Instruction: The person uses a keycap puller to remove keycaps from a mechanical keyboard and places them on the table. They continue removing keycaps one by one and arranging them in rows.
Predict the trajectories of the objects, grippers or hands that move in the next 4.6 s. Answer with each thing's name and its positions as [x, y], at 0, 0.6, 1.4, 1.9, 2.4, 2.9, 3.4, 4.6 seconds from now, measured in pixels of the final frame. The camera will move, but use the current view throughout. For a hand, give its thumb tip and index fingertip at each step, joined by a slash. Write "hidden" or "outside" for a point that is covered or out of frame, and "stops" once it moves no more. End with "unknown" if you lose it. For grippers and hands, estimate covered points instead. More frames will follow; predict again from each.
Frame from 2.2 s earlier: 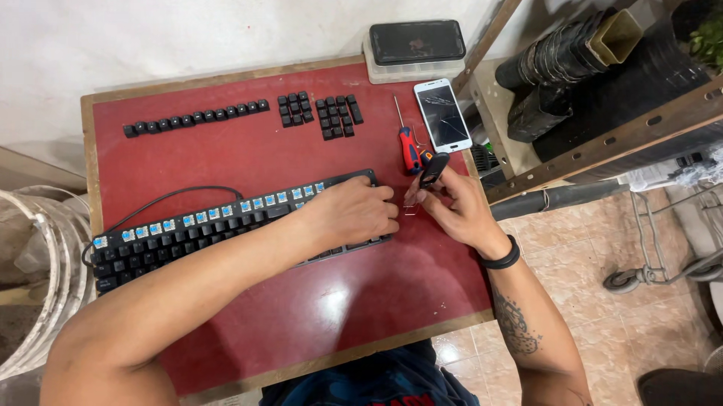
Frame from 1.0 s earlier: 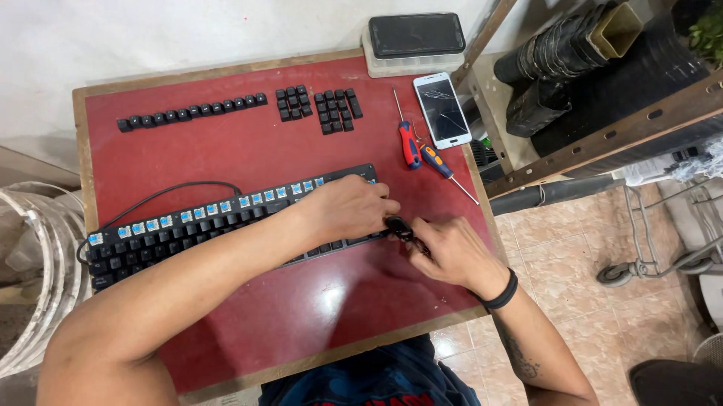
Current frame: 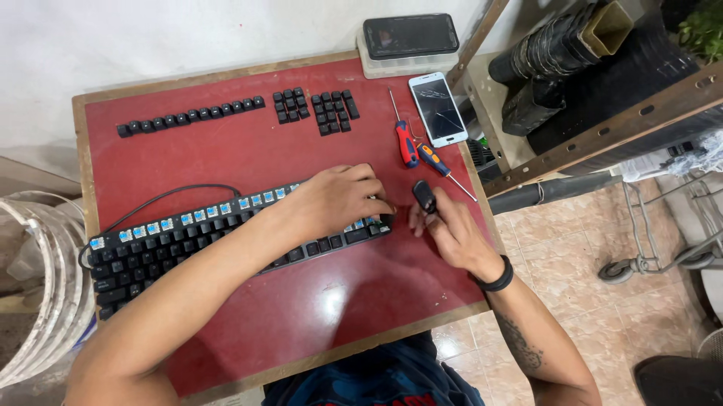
wire keycap puller with black handle: [424, 201] [423, 180] [431, 182] [452, 170] [458, 167] [459, 167] [457, 168] [410, 182]
tall black keycap: [385, 221] [396, 204] [401, 203] [413, 190] [418, 186] [419, 185] [418, 186] hidden
blue keyboard switch: hidden [389, 211] [390, 209] [391, 206] [388, 222] [387, 222] [386, 222] [377, 222]
left hand: [378, 217]/[381, 209] [393, 200]/[380, 194] [391, 207]/[391, 199] [387, 208]/[387, 201] [380, 219]/[383, 213] [385, 219]/[381, 217] [385, 217]/[382, 216] [375, 226]/[369, 193]
right hand: [424, 222]/[419, 219] [392, 211]/[421, 200] [397, 209]/[428, 202] [411, 194]/[447, 190] [417, 189]/[452, 185] [417, 189]/[453, 186] [415, 189]/[450, 187] [377, 213]/[400, 207]

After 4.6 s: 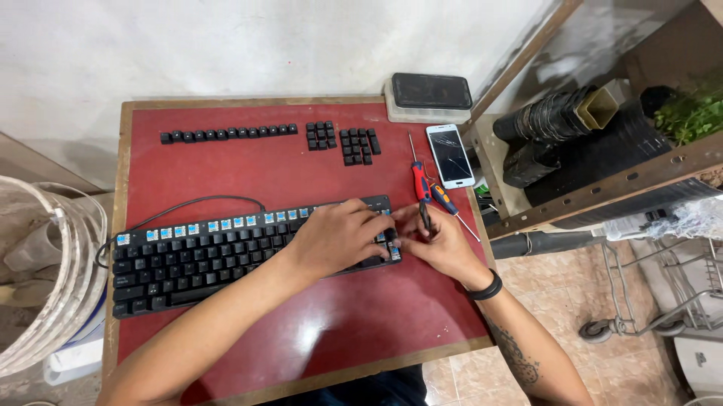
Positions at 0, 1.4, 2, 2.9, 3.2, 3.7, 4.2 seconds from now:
wire keycap puller with black handle: [425, 219] [421, 159] [403, 226] [403, 243] [394, 253] [405, 249] [427, 225]
left hand: [388, 255]/[386, 224] [348, 234]/[354, 213] [358, 283]/[364, 256] [360, 277]/[364, 258] [359, 277]/[363, 259] [368, 268]/[369, 257] [383, 256]/[378, 243]
right hand: [391, 243]/[413, 240] [415, 179]/[414, 176] [391, 242]/[389, 236] [395, 251]/[389, 245] [387, 261]/[381, 253] [394, 253]/[387, 256] [412, 235]/[409, 228]

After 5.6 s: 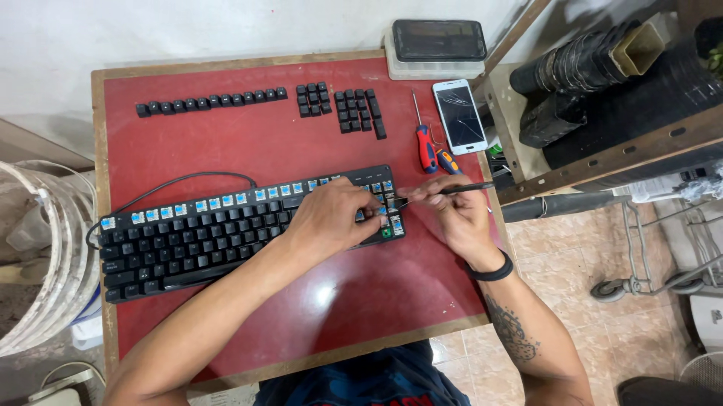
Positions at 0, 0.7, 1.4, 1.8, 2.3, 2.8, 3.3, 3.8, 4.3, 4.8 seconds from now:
wire keycap puller with black handle: [450, 191] [457, 178] [433, 181] [428, 182] [432, 173] [456, 161] stops
small black keycap: [400, 203] [413, 191] [397, 193] [393, 203] [377, 166] [364, 137] [372, 138] [372, 131] hidden hidden
blue keyboard switch: [382, 211] hidden hidden [388, 230] stops
left hand: [376, 220]/[372, 212] [385, 225]/[375, 234] [387, 229]/[374, 239] [382, 198]/[383, 202] [386, 208]/[370, 213] [358, 144]/[359, 128] [368, 143]/[366, 134] [369, 138]/[368, 126] [368, 136]/[368, 125] [379, 139]/[381, 130]
right hand: [431, 193]/[427, 188] [441, 180]/[436, 176] [420, 186]/[414, 180] [416, 193]/[411, 183] [423, 187]/[416, 176] [447, 174]/[442, 161] stops

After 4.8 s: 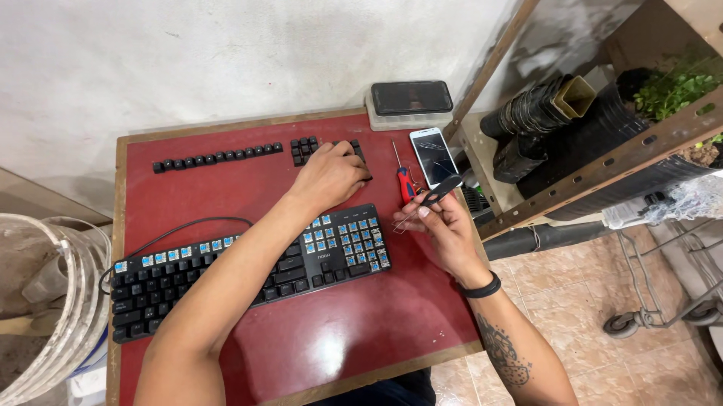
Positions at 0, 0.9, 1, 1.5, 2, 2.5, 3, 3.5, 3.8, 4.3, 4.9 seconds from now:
wire keycap puller with black handle: [429, 200] [430, 199] [429, 199] [432, 199] [433, 198] [433, 199] [432, 200] [391, 226] [374, 245] [364, 264] [368, 264]
left hand: [363, 184]/[364, 177] [354, 184]/[355, 166] [354, 184]/[355, 170] [356, 184]/[357, 174] [355, 185]/[351, 124] [357, 188]/[356, 130] [356, 187]/[354, 129] [339, 269]/[341, 246] [347, 289]/[347, 262] [352, 282]/[344, 268] [350, 279]/[343, 267]
right hand: [422, 210]/[416, 200] [421, 210]/[416, 200] [421, 210]/[416, 200] [423, 210]/[418, 201] [423, 210]/[418, 200] [423, 211]/[419, 200] [423, 210]/[419, 200] [380, 242]/[376, 228] [384, 257]/[377, 250] [367, 278]/[363, 258] [366, 278]/[362, 259]

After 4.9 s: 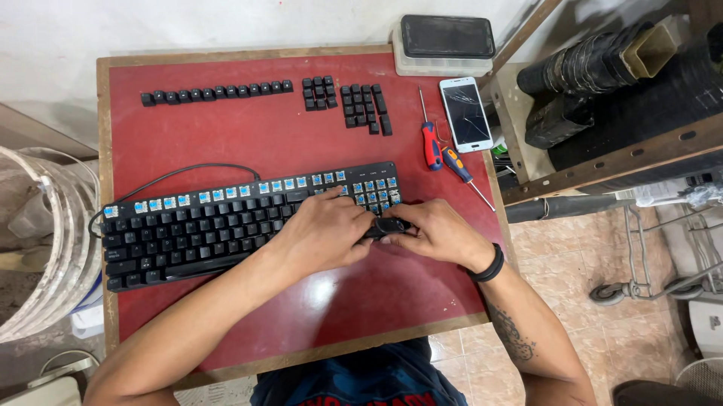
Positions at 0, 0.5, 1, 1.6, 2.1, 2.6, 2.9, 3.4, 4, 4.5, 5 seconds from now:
wire keycap puller with black handle: [390, 226] [416, 198] [429, 195] [427, 193] [424, 174] [424, 158] [428, 147] [381, 145] [97, 203] [102, 219] [113, 209]
black mechanical keyboard: [253, 226] [253, 226] [253, 226] [253, 226] [253, 226] [270, 211] [285, 214] [275, 219] [283, 228] stops
wide black keycap: hidden [371, 189] [348, 139] [359, 132] [347, 128] stops
left hand: [369, 239]/[361, 226] [363, 199]/[363, 184] [338, 143]/[338, 139] [351, 137]/[350, 132] [221, 156]/[211, 136] [64, 241]/[83, 217] [80, 237]/[95, 217] [105, 235]/[107, 224] [110, 247]/[110, 227] [117, 246]/[109, 227] [125, 246]/[114, 228]
right hand: [387, 240]/[383, 220] [398, 218]/[402, 191] [406, 209]/[411, 188] [408, 205]/[413, 186] [420, 188]/[417, 179] [423, 172]/[413, 170] [426, 161]/[420, 161] [372, 160]/[378, 158] [107, 224]/[93, 209] [101, 232]/[97, 223] [107, 217]/[99, 210]

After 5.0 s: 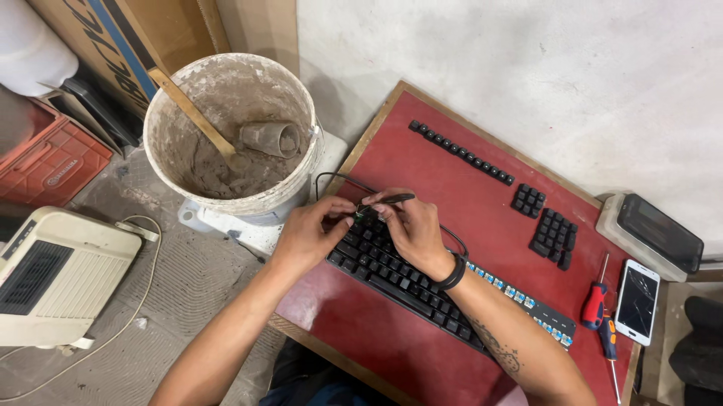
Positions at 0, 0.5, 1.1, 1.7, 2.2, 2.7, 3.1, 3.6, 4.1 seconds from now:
wire keycap puller with black handle: [385, 201] [399, 191] [421, 187] [438, 179] [432, 185] [432, 186] [428, 187] [414, 196] [428, 188]
small black keycap: [359, 213] [364, 213] [381, 203] [397, 193] [396, 200] [396, 201] [396, 202] [393, 208] [403, 203]
blue keyboard switch: hidden hidden hidden [370, 191] [353, 214] [356, 219] [358, 216] hidden hidden
left hand: [350, 221]/[353, 204] [362, 216]/[363, 201] [377, 197]/[389, 188] [369, 194]/[377, 177] [351, 213]/[350, 212] [357, 215]/[352, 217] [355, 216]/[354, 198] [383, 218]/[382, 201] [391, 207]/[391, 201]
right hand: [379, 203]/[376, 195] [390, 196]/[391, 188] [407, 191]/[410, 183] [427, 183]/[430, 176] [422, 189]/[425, 182] [422, 191]/[424, 183] [417, 193]/[419, 185] [401, 199]/[405, 192] [423, 193]/[422, 184]

